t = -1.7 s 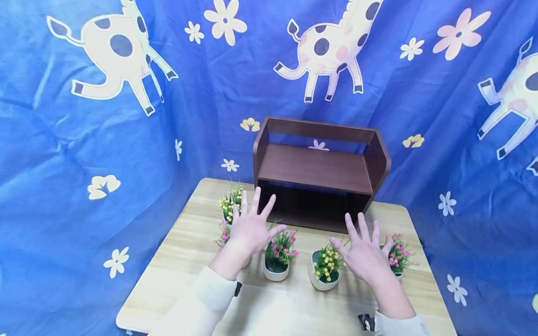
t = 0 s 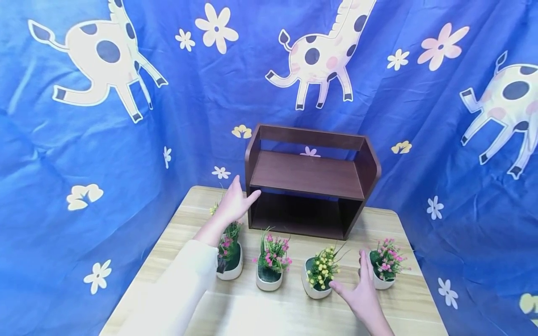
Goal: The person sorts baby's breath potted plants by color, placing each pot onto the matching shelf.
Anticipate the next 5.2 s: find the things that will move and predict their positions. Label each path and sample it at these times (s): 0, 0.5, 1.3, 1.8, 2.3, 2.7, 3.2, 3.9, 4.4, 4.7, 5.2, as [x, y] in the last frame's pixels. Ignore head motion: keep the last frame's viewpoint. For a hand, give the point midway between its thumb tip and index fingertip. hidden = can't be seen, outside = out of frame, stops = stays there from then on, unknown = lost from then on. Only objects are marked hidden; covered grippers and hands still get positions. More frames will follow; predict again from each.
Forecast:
yellow flowers in white pot: [319, 276] [319, 276] [319, 276] [321, 276] [321, 277] [321, 276] [324, 269] [330, 256] [334, 248] [335, 240] [339, 233]
right hand: [334, 267] [328, 280] [311, 287] [311, 284] [311, 285] [312, 284] [315, 278] [321, 266] [324, 257] [326, 251] [329, 244]

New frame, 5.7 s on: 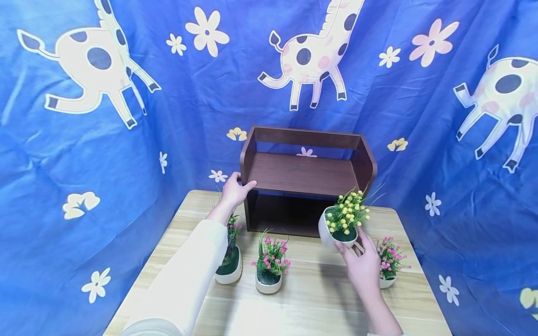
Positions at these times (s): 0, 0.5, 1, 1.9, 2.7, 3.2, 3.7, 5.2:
yellow flowers in white pot: [341, 222] [346, 212] [348, 201] [347, 188] [345, 178] [344, 173] [342, 168] [341, 164]
right hand: [334, 235] [337, 223] [341, 211] [339, 197] [336, 187] [334, 181] [331, 176] [330, 173]

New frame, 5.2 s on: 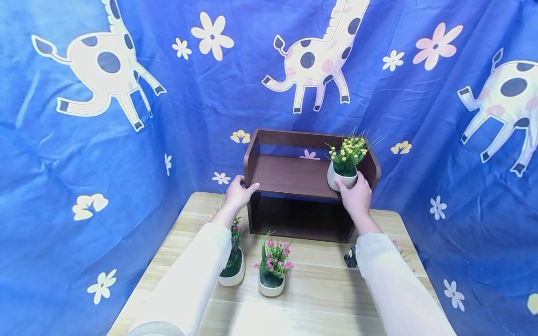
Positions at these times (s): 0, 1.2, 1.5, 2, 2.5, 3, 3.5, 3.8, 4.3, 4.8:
right hand: [334, 175] [338, 180] [338, 189] [332, 209] [325, 238] [331, 265] [343, 276] [351, 280] [361, 286] [374, 287]

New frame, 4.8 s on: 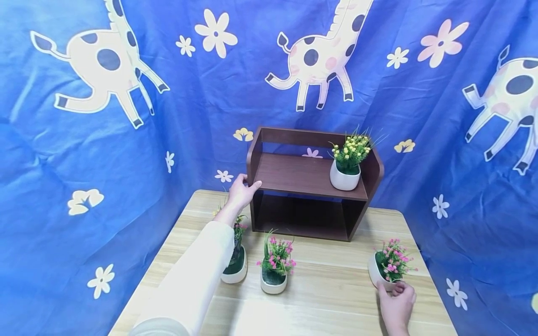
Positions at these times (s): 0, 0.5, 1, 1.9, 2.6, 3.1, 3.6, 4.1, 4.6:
pink flowers in white pot: [389, 266] [390, 266] [390, 266] [391, 264] [389, 263] [376, 259] [360, 249] [349, 238] [343, 230]
right hand: [376, 286] [382, 282] [380, 278] [381, 279] [377, 277] [363, 272] [348, 260] [340, 250] [334, 242]

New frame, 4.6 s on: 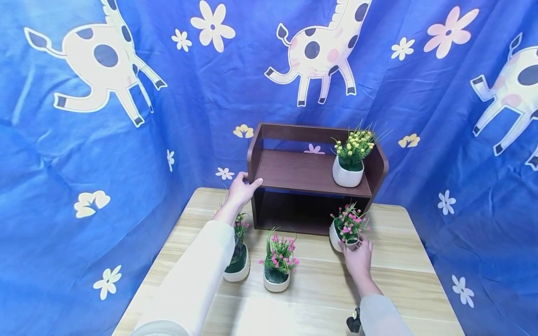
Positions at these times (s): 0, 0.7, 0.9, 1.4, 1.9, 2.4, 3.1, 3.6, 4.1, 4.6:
pink flowers in white pot: [346, 231] [345, 230] [345, 228] [344, 226] [343, 225] [341, 222] [340, 218] stops
right hand: [337, 239] [335, 238] [335, 237] [334, 235] [335, 233] [332, 230] [330, 225] stops

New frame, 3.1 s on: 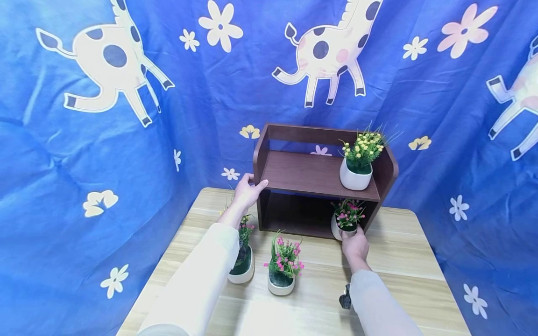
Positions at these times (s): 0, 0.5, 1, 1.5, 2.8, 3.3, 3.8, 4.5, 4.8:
right hand: [336, 228] [336, 227] [336, 227] [337, 227] [308, 252] [291, 269] [281, 280] [274, 283] [273, 283]

